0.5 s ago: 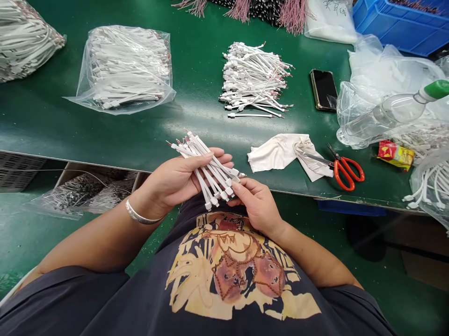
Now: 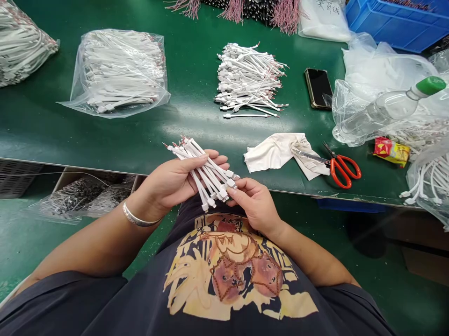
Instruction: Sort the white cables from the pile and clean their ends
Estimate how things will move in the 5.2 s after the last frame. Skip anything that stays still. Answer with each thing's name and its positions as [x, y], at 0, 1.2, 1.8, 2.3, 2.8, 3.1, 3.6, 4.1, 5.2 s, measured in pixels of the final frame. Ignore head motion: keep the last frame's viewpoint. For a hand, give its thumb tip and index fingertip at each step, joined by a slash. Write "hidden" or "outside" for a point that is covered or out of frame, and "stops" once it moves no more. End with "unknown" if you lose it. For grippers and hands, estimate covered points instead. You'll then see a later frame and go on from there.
bundle of white cables: [203, 172] [223, 184] [224, 189] stops
left hand: [208, 160]/[217, 155] [206, 197]/[227, 183] [218, 190]/[217, 204] [218, 191]/[218, 207] [227, 191]/[227, 204] [232, 193]/[231, 204] [236, 195]/[239, 199] [233, 198]/[233, 201] [234, 195]/[238, 201]
right hand: [228, 188]/[229, 190] [216, 209]/[208, 207] [215, 203]/[207, 211] [216, 203]/[208, 211] [223, 200]/[212, 214] [225, 198]/[213, 215] [230, 197]/[213, 219] [232, 195]/[218, 220] [222, 212]/[220, 223]

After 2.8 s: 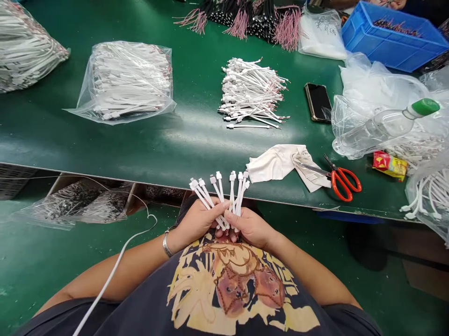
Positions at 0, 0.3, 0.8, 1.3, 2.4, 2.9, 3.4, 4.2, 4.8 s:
bundle of white cables: [222, 201] [226, 201] [226, 201] [226, 202] [224, 200] [192, 201] [178, 162] hidden hidden
left hand: [230, 202]/[230, 216] [235, 205]/[234, 215] [239, 206]/[241, 210] [236, 209]/[236, 212] [237, 207]/[241, 212] [197, 213]/[216, 178] [155, 156]/[159, 160] [185, 97]/[186, 92] [245, 103]/[247, 97]
right hand: [225, 211]/[214, 226] [228, 209]/[214, 226] [233, 209]/[215, 230] [236, 207]/[220, 231] [224, 224]/[222, 236] [198, 222]/[204, 229] [201, 188]/[198, 173] [264, 177]/[264, 182] [270, 173]/[265, 179]

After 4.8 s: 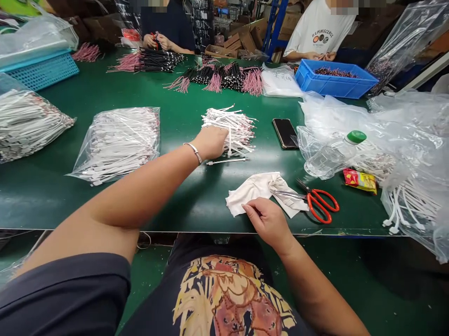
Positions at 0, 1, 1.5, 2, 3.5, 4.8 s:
bundle of white cables: hidden [211, 167] [213, 173] [233, 187] [205, 170] [218, 189]
left hand: [221, 146]/[223, 140] [212, 157]/[208, 161] [218, 184]/[220, 185] [206, 168]/[207, 145] [204, 171]/[206, 167] [163, 180]/[186, 171]
right hand: [246, 208]/[245, 213] [221, 168]/[219, 168] [214, 154]/[208, 166] [222, 173]/[221, 179] [184, 179]/[191, 175] [196, 194]/[193, 199]

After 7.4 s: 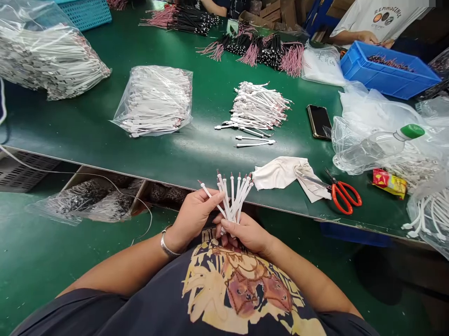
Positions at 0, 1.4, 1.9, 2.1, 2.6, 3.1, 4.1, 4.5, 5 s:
bundle of white cables: [231, 203] [230, 201] [230, 202] [229, 203] [227, 192] [221, 191] [216, 199] stops
left hand: [225, 194]/[226, 202] [241, 208]/[241, 218] [242, 208]/[241, 219] [241, 208]/[243, 218] [237, 182]/[241, 185] [227, 177]/[236, 176] [224, 193]/[232, 182] [224, 193]/[232, 181] [223, 190]/[230, 178]
right hand: [222, 221]/[217, 232] [224, 221]/[220, 231] [224, 223]/[218, 230] [223, 225]/[220, 232] [224, 230]/[219, 226] [241, 210]/[236, 211] [248, 205]/[241, 212] [249, 205]/[241, 211] [239, 211]/[235, 216]

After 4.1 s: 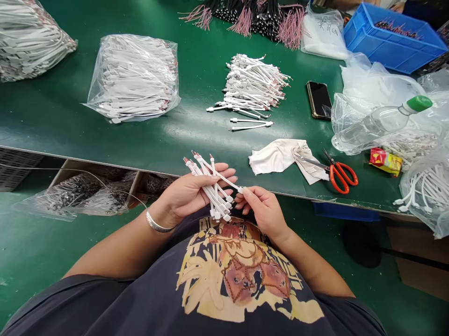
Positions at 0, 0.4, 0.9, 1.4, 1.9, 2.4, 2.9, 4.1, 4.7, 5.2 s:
bundle of white cables: [211, 187] [212, 186] [211, 185] [212, 182] [212, 180] [212, 177] [211, 177] [212, 175] [198, 161] [206, 165]
left hand: [219, 179]/[227, 167] [219, 180]/[227, 167] [218, 177]/[225, 163] [218, 175]/[225, 161] [218, 173]/[224, 157] [216, 168]/[222, 156] [215, 167]/[221, 157] [217, 167]/[221, 156] [200, 150]/[201, 139] [210, 154]/[211, 145]
right hand: [244, 190]/[238, 198] [246, 190]/[238, 197] [235, 197]/[232, 202] [244, 189]/[239, 194] [232, 197]/[227, 201] [238, 184]/[237, 195] [243, 183]/[233, 191] [239, 186]/[235, 192] [282, 170]/[277, 180] [235, 178]/[233, 187]

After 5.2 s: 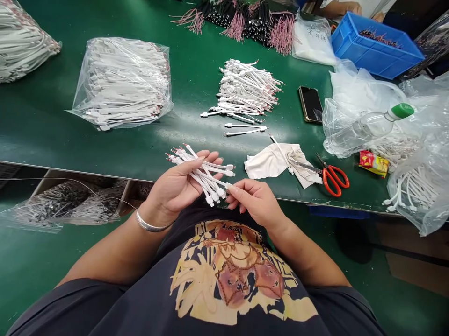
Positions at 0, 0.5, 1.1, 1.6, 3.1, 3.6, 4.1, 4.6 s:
bundle of white cables: [201, 175] [203, 174] [204, 177] [207, 178] [209, 178] [211, 175] [225, 194] [224, 188]
left hand: [205, 162]/[207, 153] [205, 165]/[207, 152] [207, 166]/[209, 154] [207, 166]/[211, 156] [209, 165]/[214, 155] [213, 161]/[217, 151] [228, 208]/[253, 201] [223, 220]/[246, 207]
right hand: [231, 187]/[229, 195] [226, 199]/[224, 193] [232, 189]/[220, 197] [227, 200]/[223, 204] [216, 207]/[213, 211] [212, 218]/[210, 221] [240, 200]/[217, 201] [215, 211]/[208, 201]

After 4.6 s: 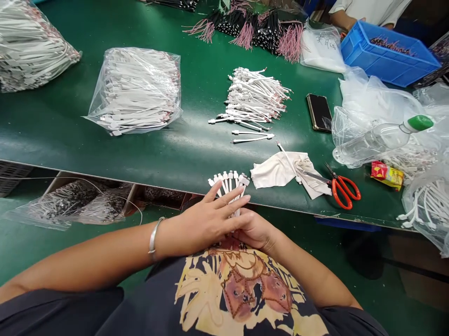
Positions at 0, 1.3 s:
bundle of white cables: [231, 196] [243, 205]
left hand: [228, 230]/[253, 217] [209, 229]/[211, 216]
right hand: [221, 220]/[213, 209] [231, 219]/[223, 222]

